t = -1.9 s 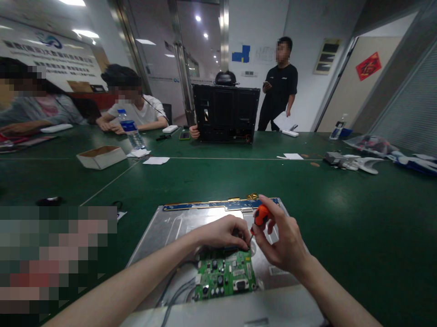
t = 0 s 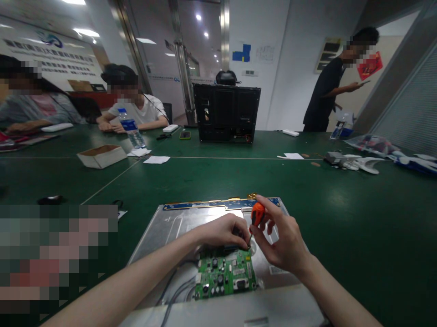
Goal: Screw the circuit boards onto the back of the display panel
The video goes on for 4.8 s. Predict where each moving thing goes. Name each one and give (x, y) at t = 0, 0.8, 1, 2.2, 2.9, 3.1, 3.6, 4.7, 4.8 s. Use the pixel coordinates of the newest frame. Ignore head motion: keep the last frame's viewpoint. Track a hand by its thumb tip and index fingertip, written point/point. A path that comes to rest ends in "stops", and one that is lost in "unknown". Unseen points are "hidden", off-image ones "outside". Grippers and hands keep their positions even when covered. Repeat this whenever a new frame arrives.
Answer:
right hand: (255, 227)/(257, 198) (251, 227)/(257, 198) (252, 225)/(257, 196) (257, 228)/(256, 198) (255, 226)/(259, 201) (256, 225)/(260, 202) (255, 225)/(260, 202) (259, 226)/(266, 202) (260, 227)/(268, 202)

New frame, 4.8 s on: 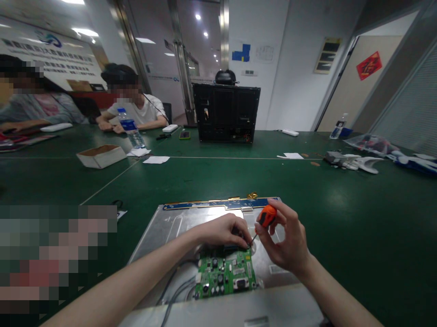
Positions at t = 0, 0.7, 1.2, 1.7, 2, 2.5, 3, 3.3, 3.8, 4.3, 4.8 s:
orange and black screwdriver: (264, 222) (267, 217) (267, 218) (267, 218) (272, 213) (270, 219) (267, 222) (267, 223) (266, 224) (263, 226) (263, 227)
left hand: (252, 253)/(252, 249) (207, 224)/(202, 222) (198, 231)/(196, 238) (212, 224)/(206, 231) (232, 250)/(233, 254) (242, 272)/(248, 276) (243, 283)/(259, 287) (245, 282)/(262, 290) (247, 277)/(252, 290) (246, 296)/(251, 295) (252, 289)/(251, 289)
right hand: (260, 226)/(268, 202) (263, 220)/(271, 198) (263, 220)/(268, 200) (263, 220)/(268, 200) (266, 216)/(275, 193) (266, 221)/(272, 199) (261, 226)/(266, 203) (262, 226)/(266, 203) (262, 226)/(265, 206) (259, 229)/(261, 209) (259, 230)/(260, 210)

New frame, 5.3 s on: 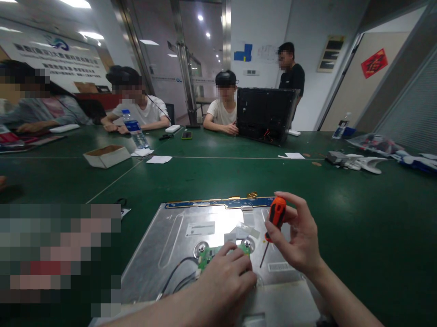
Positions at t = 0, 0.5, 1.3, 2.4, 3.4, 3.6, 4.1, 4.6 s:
orange and black screwdriver: (274, 221) (274, 249) (272, 259) (267, 258) (259, 253) (259, 254) (262, 256) (263, 256)
left hand: (246, 294)/(251, 288) (251, 283)/(253, 284) (250, 290)/(254, 282) (245, 291)/(255, 279) (248, 289)/(256, 278) (247, 288)/(254, 279) (249, 290)/(256, 281) (249, 288)/(252, 285)
right hand: (266, 223)/(273, 198) (268, 259)/(273, 230) (266, 270)/(270, 247) (264, 269)/(263, 242) (257, 263)/(255, 236) (258, 264)/(254, 237) (257, 259)/(253, 240) (261, 268)/(256, 241)

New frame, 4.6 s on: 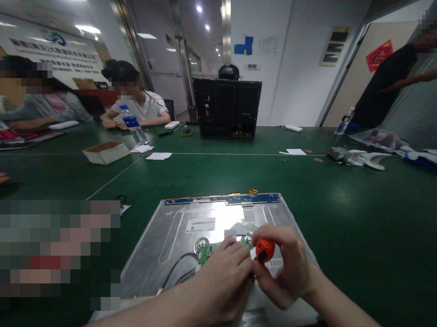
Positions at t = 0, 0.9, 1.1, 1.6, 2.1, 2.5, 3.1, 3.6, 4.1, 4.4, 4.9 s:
right hand: (261, 264)/(256, 238) (264, 260)/(254, 238) (259, 258)/(253, 242) (265, 257)/(256, 237) (271, 259)/(256, 236) (265, 264)/(254, 242) (265, 258)/(255, 241) (271, 261)/(255, 239) (271, 267)/(253, 242) (267, 258)/(256, 239) (275, 259)/(254, 239)

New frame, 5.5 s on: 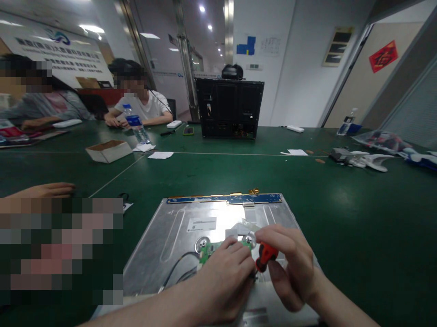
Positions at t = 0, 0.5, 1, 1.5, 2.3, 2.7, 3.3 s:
right hand: (274, 267)/(255, 243) (270, 268)/(254, 244) (262, 258)/(255, 243) (272, 260)/(256, 239) (270, 260)/(258, 242) (270, 264)/(255, 244) (264, 259)/(254, 243)

